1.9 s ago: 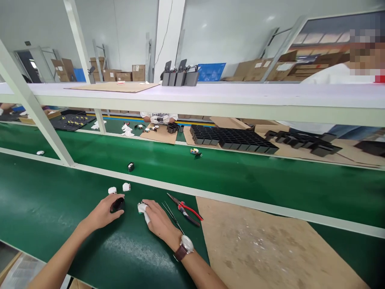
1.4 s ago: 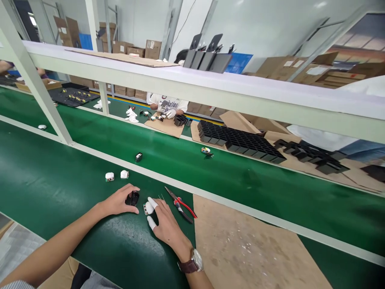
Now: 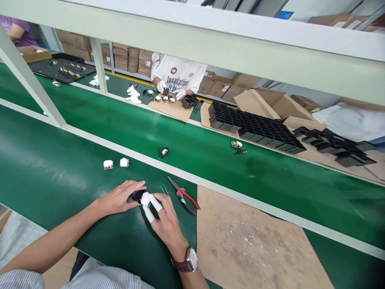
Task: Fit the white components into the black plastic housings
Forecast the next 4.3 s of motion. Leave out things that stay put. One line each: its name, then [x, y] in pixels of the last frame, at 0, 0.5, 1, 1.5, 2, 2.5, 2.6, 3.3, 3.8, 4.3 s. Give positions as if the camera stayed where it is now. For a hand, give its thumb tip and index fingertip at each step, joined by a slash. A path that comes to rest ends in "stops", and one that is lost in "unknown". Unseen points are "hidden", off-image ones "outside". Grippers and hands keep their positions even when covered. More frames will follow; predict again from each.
black plastic housing: [137, 195] [137, 197] [132, 199] [139, 195] [138, 195] [144, 191] [147, 193] [141, 139] [155, 143] [155, 143]
white component: [145, 198] [144, 199] [139, 197] hidden hidden hidden hidden hidden [157, 142] [157, 142]
white component: outside outside outside outside outside outside outside outside [102, 133] [122, 160]
left hand: [139, 202]/[146, 181] [140, 205]/[148, 185] [136, 205]/[143, 193] [138, 203]/[141, 204] [137, 202]/[141, 204] [134, 182]/[134, 183] [134, 180]/[133, 181] [133, 138]/[133, 136] [104, 132]/[102, 125] [119, 160]/[125, 151]
right hand: [150, 207]/[148, 196] [149, 208]/[145, 197] [146, 207]/[141, 197] [144, 204]/[138, 194] [144, 205]/[138, 194] [148, 202]/[147, 188] [147, 204]/[146, 190] [149, 206]/[142, 202] stops

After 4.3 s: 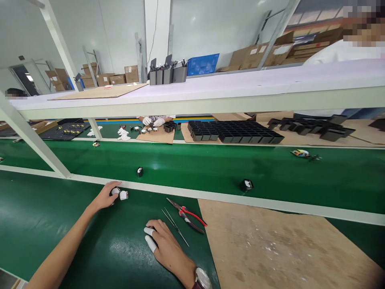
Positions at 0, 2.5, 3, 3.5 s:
white component: [115, 191] hidden hidden [59, 224]
left hand: [119, 194]/[123, 185] outside outside outside

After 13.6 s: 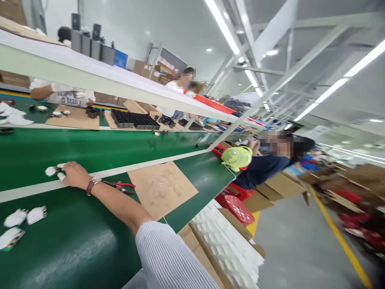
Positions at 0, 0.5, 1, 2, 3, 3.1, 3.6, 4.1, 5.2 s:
white component: [52, 171] [64, 166] [66, 192] [74, 198] [74, 198] [80, 197] [84, 170] [64, 186] [66, 204]
black plastic housing: hidden hidden hidden hidden [51, 230] [65, 219] [72, 212] [66, 225] [70, 225]
right hand: [62, 176]/[63, 172] [63, 176]/[66, 170] [69, 194]/[60, 190] [121, 192]/[114, 193] [88, 217]/[83, 198] [89, 213]/[83, 199] [95, 206]/[87, 196] [93, 212]/[87, 199] [87, 222]/[77, 213]

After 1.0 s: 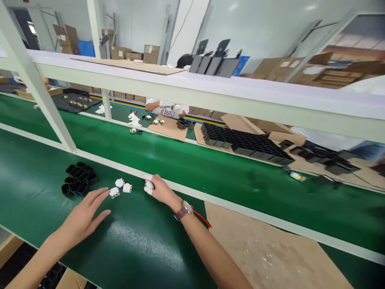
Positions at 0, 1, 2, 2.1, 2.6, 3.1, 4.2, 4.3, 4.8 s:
white component: [148, 186] [160, 204] [160, 204] [165, 206] [177, 184] [160, 191] [152, 203] [151, 202] [147, 205]
black plastic housing: hidden hidden [132, 208] [140, 207] [145, 204] [139, 212] [142, 214] [141, 213] [138, 216]
left hand: [108, 210]/[111, 191] [100, 205]/[103, 192] [128, 214]/[128, 215] [140, 216]/[141, 214] [144, 216]/[147, 192] [142, 226]/[146, 207] [146, 223]/[152, 208] [146, 223]/[152, 208] [142, 220]/[147, 215]
right hand: [146, 187]/[143, 180] [190, 219]/[181, 213] [153, 217]/[155, 198] [155, 215]/[155, 199] [163, 214]/[160, 200] [160, 218]/[159, 204] [152, 223]/[149, 208] [152, 224]/[150, 209] [150, 223]/[145, 214]

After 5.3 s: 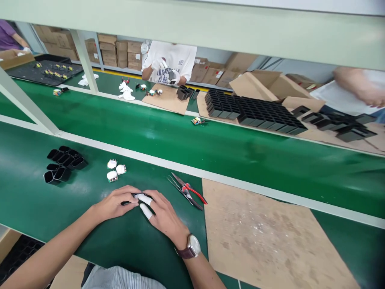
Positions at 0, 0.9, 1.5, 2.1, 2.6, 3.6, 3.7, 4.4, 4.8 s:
white component: [131, 171] [125, 131] hidden hidden [157, 144] stops
black plastic housing: [135, 197] [125, 132] [139, 134] [147, 140] [155, 146] stops
black plastic housing: hidden hidden hidden hidden hidden [120, 192] [126, 193] [128, 193] [132, 199]
white component: [121, 169] [121, 169] [121, 169] [121, 169] [121, 169] [145, 194] [147, 196] [151, 196] [141, 201]
left hand: [136, 203]/[138, 204] [126, 134]/[125, 135] [135, 131]/[135, 135] [145, 142]/[147, 143] outside/[140, 285] [124, 200]/[123, 196] [131, 202]/[131, 192] [132, 200]/[137, 180] [135, 204]/[139, 184]
right hand: [145, 205]/[139, 195] [155, 198]/[149, 189] [154, 197]/[148, 189] [153, 198]/[146, 190] [149, 200]/[143, 191] [143, 199]/[137, 188] [144, 200]/[140, 186] [154, 202]/[150, 189] [146, 209]/[145, 193]

